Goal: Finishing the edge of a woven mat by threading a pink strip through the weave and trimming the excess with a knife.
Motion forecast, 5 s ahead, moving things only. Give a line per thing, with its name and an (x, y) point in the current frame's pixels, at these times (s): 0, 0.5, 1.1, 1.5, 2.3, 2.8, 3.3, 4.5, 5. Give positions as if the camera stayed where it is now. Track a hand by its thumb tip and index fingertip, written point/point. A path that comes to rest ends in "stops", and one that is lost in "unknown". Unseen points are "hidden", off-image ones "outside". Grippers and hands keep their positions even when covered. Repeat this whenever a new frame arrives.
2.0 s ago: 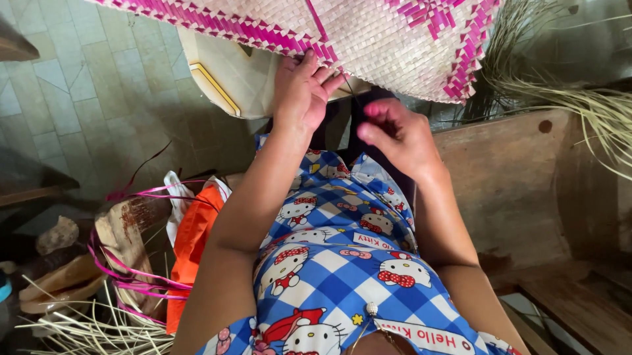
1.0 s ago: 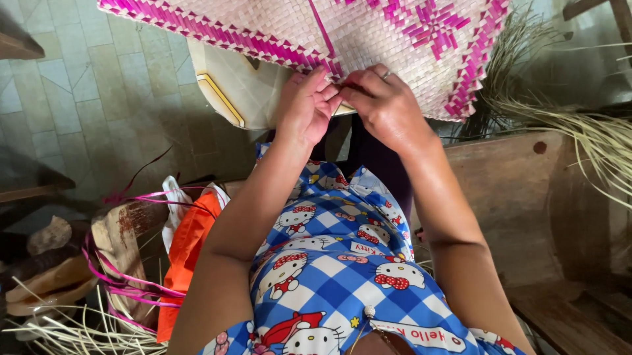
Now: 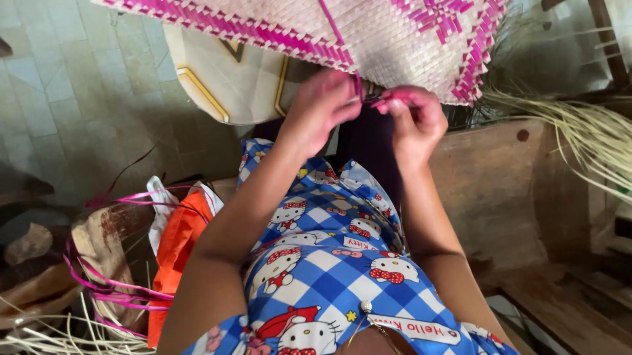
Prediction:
woven straw mat with pink pattern: (367, 28) (367, 28) (367, 28) (367, 28) (367, 28) (367, 28) (367, 28) (365, 20) (360, 14)
long pink strip: (357, 84) (357, 96) (362, 104) (359, 99) (360, 100) (363, 99) (370, 89) (392, 118) (378, 121)
thin metal needle: hidden hidden hidden (391, 133) (394, 120) (406, 122) (424, 111) (408, 206) (414, 206)
left hand: (349, 86)/(344, 85) (370, 142)/(368, 137) (373, 149)/(371, 146) (368, 149)/(367, 146) (373, 152)/(371, 150) (368, 138)/(367, 137) (366, 118)/(365, 101) (394, 66)/(387, 63) (385, 48)/(383, 46)
right hand: (393, 98)/(396, 102) (375, 127)/(377, 125) (375, 143)/(378, 142) (370, 136)/(373, 137) (373, 125)/(378, 127) (376, 117)/(380, 117) (402, 105)/(401, 106) (388, 195)/(387, 193) (388, 195)/(390, 194)

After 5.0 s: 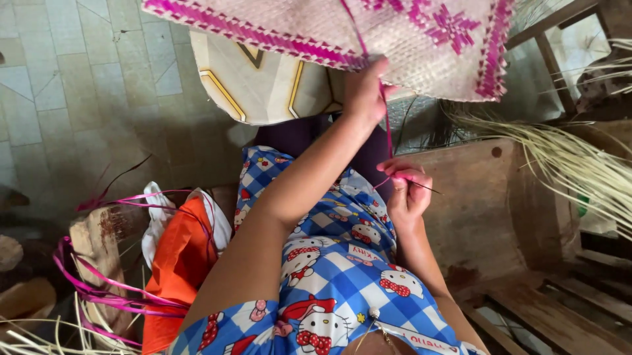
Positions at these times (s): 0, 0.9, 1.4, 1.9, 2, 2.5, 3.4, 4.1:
woven straw mat with pink pattern: (370, 28) (357, 51) (357, 51) (357, 51) (357, 51) (357, 51) (350, 49) (346, 50)
long pink strip: (386, 116) (378, 147) (374, 155) (374, 108) (372, 108) (379, 125) (366, 126) (364, 126)
thin metal needle: (423, 186) (398, 137) (385, 110) (382, 124) (378, 125) (419, 81) (383, 112) (377, 119)
left hand: (388, 59)/(385, 58) (374, 145)/(380, 133) (395, 126)/(391, 120) (387, 131)/(385, 129) (385, 132)/(384, 130) (336, 91)/(334, 80) (351, 82)/(351, 86) (349, 83)/(348, 91)
right hand: (399, 178)/(401, 178) (418, 178)/(417, 192) (406, 137)/(397, 138) (377, 148)/(383, 141) (374, 149)/(380, 143) (428, 100)/(419, 98) (395, 128)/(391, 125) (386, 127)/(380, 125)

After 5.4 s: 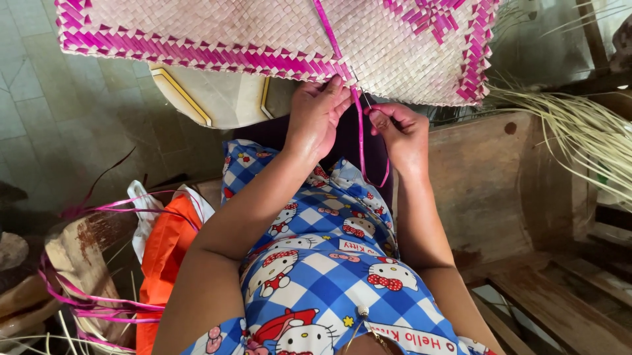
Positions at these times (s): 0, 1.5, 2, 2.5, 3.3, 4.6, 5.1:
long pink strip: (360, 128) (364, 120) (365, 115) (367, 138) (375, 145) (374, 176) (373, 179)
thin metal needle: (361, 89) (340, 69) stops
left hand: (338, 82)/(337, 77) (342, 74)/(329, 88) (345, 79)/(333, 83) (343, 77)/(334, 75) (345, 79)/(335, 76) (329, 79)/(318, 75) (331, 79)/(319, 77)
right hand: (366, 109)/(365, 111) (387, 93)/(371, 106) (366, 124)/(365, 126) (378, 171)/(378, 170) (384, 174)/(384, 186) (354, 118)/(351, 123) (346, 107)/(346, 119)

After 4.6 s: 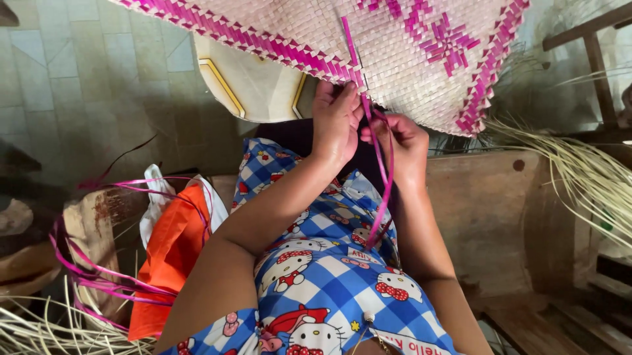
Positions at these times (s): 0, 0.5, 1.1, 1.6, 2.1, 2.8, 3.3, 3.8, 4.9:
woven straw mat with pink pattern: (370, 41) (366, 44) (378, 50) (377, 51) (379, 51) (380, 50) (382, 51) (367, 34) (363, 62)
long pink strip: (386, 177) (385, 181) (398, 180) (397, 175) (386, 173) (390, 171) (393, 171) (386, 167) (364, 166)
thin metal needle: (363, 75) (363, 75) (363, 75) (363, 75) (363, 75) (363, 75) (363, 75) (363, 75) (335, 55)
left hand: (355, 86)/(345, 81) (357, 85)/(346, 83) (354, 83)/(350, 83) (358, 87)/(349, 82) (355, 90)/(349, 83) (354, 88)/(350, 82) (354, 86)/(351, 81) (349, 84)/(343, 88) (331, 84)/(329, 83)
right hand: (374, 121)/(371, 126) (369, 110)/(367, 121) (366, 122)/(365, 127) (367, 121)/(368, 128) (365, 118)/(364, 127) (365, 117)/(362, 127) (360, 118)/(361, 125) (376, 55)/(370, 49) (329, 14)/(330, 38)

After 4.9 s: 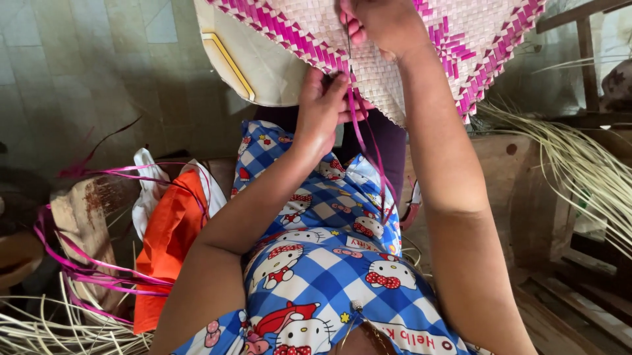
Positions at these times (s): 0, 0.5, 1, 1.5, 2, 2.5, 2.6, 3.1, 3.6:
woven straw mat with pink pattern: (380, 54) (353, 10) (357, 19) (347, 34) (357, 36) (357, 42) (359, 43) (362, 44) (367, 44)
long pink strip: (376, 163) (375, 157) (361, 143) (355, 128) (349, 91) (341, 49) (344, 46) (344, 51) (347, 51)
thin metal needle: (349, 44) (356, 23) (372, 39) hidden hidden hidden hidden hidden (398, 70)
left hand: (345, 77)/(342, 75) (341, 74)/(344, 84) (341, 75)/(346, 83) (348, 83)/(339, 93) (344, 87)/(344, 94) (345, 86)/(339, 94) (346, 84)/(341, 95) (346, 85)/(341, 98) (349, 82)/(350, 88)
right hand: outside/(345, 26) outside (373, 35)/(374, 34) (351, 37)/(354, 54) unknown

